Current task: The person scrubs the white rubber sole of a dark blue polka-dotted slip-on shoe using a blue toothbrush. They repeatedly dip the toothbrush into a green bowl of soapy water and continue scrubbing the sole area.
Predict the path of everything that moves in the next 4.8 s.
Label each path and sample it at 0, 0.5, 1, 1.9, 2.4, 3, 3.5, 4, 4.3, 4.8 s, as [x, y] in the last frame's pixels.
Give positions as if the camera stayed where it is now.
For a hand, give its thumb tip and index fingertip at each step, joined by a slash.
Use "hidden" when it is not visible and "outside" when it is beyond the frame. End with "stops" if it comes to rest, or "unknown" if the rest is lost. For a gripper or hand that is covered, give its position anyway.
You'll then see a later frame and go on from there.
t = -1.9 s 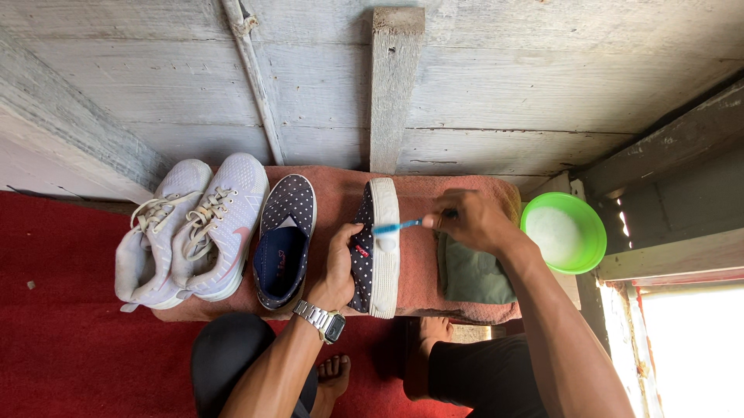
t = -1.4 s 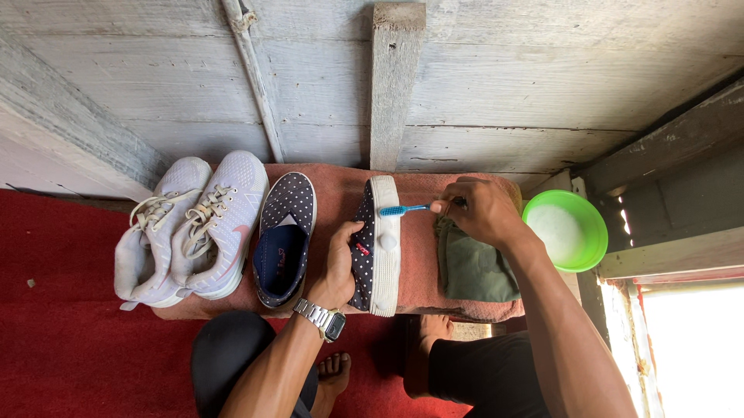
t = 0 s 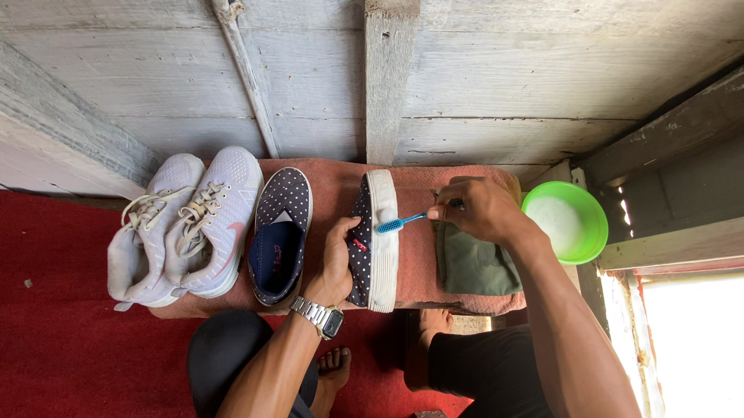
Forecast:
dark blue polka-dot slip-on shoe: [374, 242] [373, 241] [373, 242] [378, 237] [370, 214] [363, 204] [353, 200] [337, 197] [342, 199] [362, 209]
blue toothbrush: [414, 217] [405, 242] [415, 231] [411, 256] [416, 232] [413, 237] [409, 248] [415, 249] [413, 237] [407, 222]
left hand: [359, 216]/[363, 226] [358, 216]/[364, 224] [357, 215]/[360, 224] [362, 216]/[365, 219] [349, 203]/[355, 206] [341, 201]/[349, 197] [332, 197]/[338, 193] [313, 191]/[319, 187] [317, 194]/[323, 191] [337, 202]/[343, 201]
right hand: [428, 216]/[434, 217] [423, 230]/[419, 225] [429, 226]/[430, 220] [422, 243]/[419, 240] [429, 228]/[433, 221] [431, 238]/[425, 229] [425, 236]/[425, 229] [425, 241]/[433, 232] [427, 230]/[430, 225] [422, 220]/[432, 217]

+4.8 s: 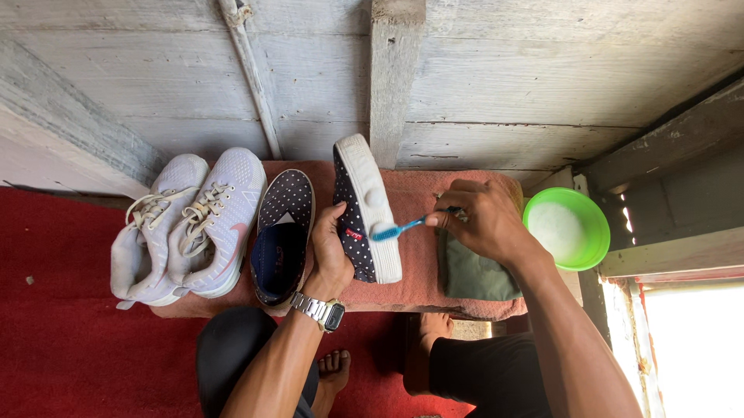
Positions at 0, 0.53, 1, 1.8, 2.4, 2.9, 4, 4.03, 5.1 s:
dark blue polka-dot slip-on shoe: [365, 211] [373, 221] [377, 227] [383, 236] stops
blue toothbrush: [410, 225] [412, 231] [418, 210] [426, 180] [429, 190] [441, 178] [433, 190] [434, 184] [438, 176]
left hand: [341, 204]/[346, 203] [349, 212]/[353, 215] [352, 218]/[359, 219] [362, 225]/[371, 227] [365, 225]/[373, 226] [370, 228]/[376, 227] [366, 229]/[372, 230] stops
right hand: [425, 224]/[435, 220] [427, 219]/[436, 218] [433, 210]/[446, 212] [447, 180]/[456, 186] [446, 194]/[452, 199] [465, 174]/[473, 188] [453, 187]/[461, 199] [454, 184]/[462, 195] [458, 177]/[469, 185]

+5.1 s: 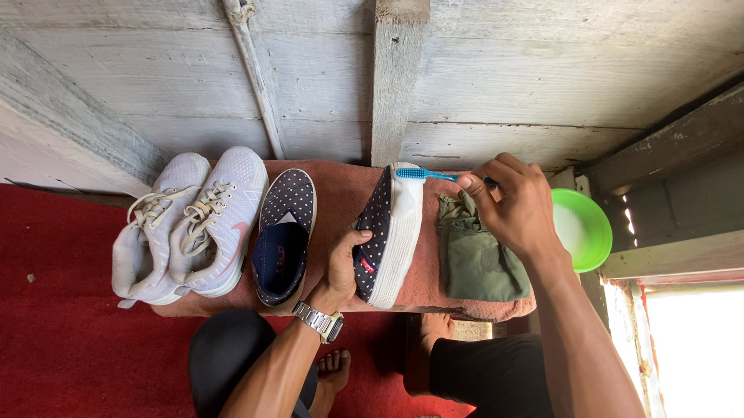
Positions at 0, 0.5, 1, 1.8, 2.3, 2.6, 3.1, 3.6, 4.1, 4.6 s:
blue toothbrush: [441, 176] [438, 182] [435, 183] [437, 169] [427, 176] [431, 176] [428, 179] [432, 178] [433, 194] [426, 193]
left hand: [370, 231]/[372, 232] [369, 229]/[372, 229] [370, 227]/[375, 229] [375, 238]/[378, 247] [377, 234]/[377, 249] [375, 234]/[376, 245] [371, 234]/[370, 246] [369, 233]/[368, 244] [365, 229]/[368, 234] [361, 228]/[369, 231]
right hand: [461, 178]/[471, 186] [455, 183]/[466, 188] [454, 179]/[465, 186] [455, 177]/[465, 189] [449, 184]/[461, 197] [447, 186]/[462, 197] [448, 183]/[464, 195] [450, 183]/[466, 193] [451, 188]/[460, 196] [442, 197]/[457, 201]

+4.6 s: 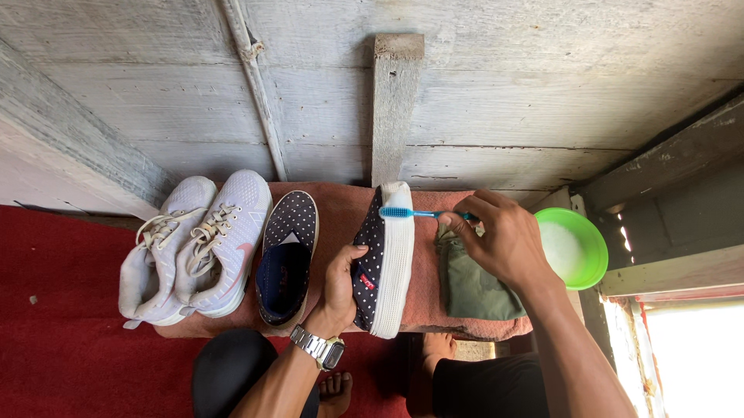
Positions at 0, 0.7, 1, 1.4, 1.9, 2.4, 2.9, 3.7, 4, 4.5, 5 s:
blue toothbrush: [424, 214] [432, 217] [430, 206] [428, 197] [420, 217] [419, 208] [423, 222] [424, 229] [422, 226] [426, 218] [424, 233]
left hand: [363, 247]/[370, 250] [360, 245]/[369, 249] [361, 243]/[368, 248] [365, 245]/[370, 256] [368, 246]/[372, 257] [364, 241]/[368, 249] [367, 239]/[371, 247] [368, 237]/[361, 221] [372, 238]/[365, 223] [369, 225]/[371, 231] [374, 223]/[371, 229]
right hand: [440, 217]/[454, 221] [447, 208]/[459, 216] [441, 210]/[451, 217] [444, 196]/[454, 204] [434, 206]/[441, 211] [429, 213]/[436, 218] [434, 214]/[439, 218] [436, 228]/[444, 228] [434, 223]/[439, 224] [439, 217]/[444, 220] [435, 232]/[444, 230]

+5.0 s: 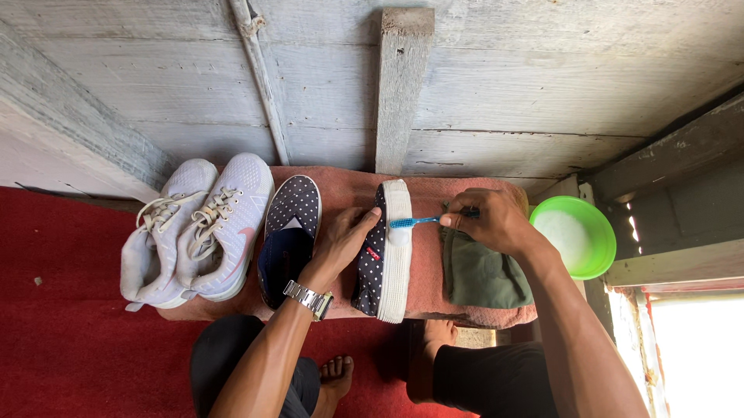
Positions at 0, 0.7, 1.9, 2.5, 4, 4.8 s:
blue toothbrush: [429, 219] [429, 218] [435, 208] [439, 216] [438, 201] [425, 228]
right hand: [440, 219]/[449, 217] [441, 221]/[448, 221] [455, 209]/[454, 218] [468, 224]/[459, 233] [466, 211]/[464, 212] [459, 230]/[447, 236]

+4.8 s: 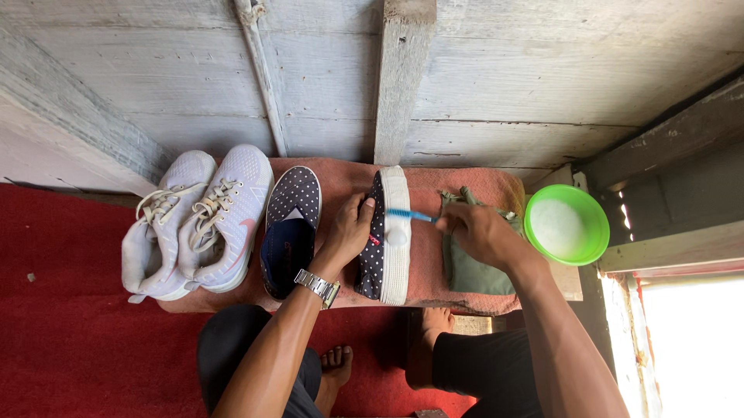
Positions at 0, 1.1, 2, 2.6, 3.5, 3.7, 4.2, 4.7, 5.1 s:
blue toothbrush: [424, 217] [422, 237] [423, 241] [430, 218] [423, 237] [425, 236] [421, 276] [587, 217] [578, 243]
right hand: [458, 218]/[446, 224] [449, 241]/[448, 250] [446, 235]/[446, 245] [452, 228]/[450, 237] [443, 247]/[437, 249] [451, 233]/[442, 230] [440, 266]/[433, 265] [599, 231]/[617, 256] [601, 264]/[599, 251]

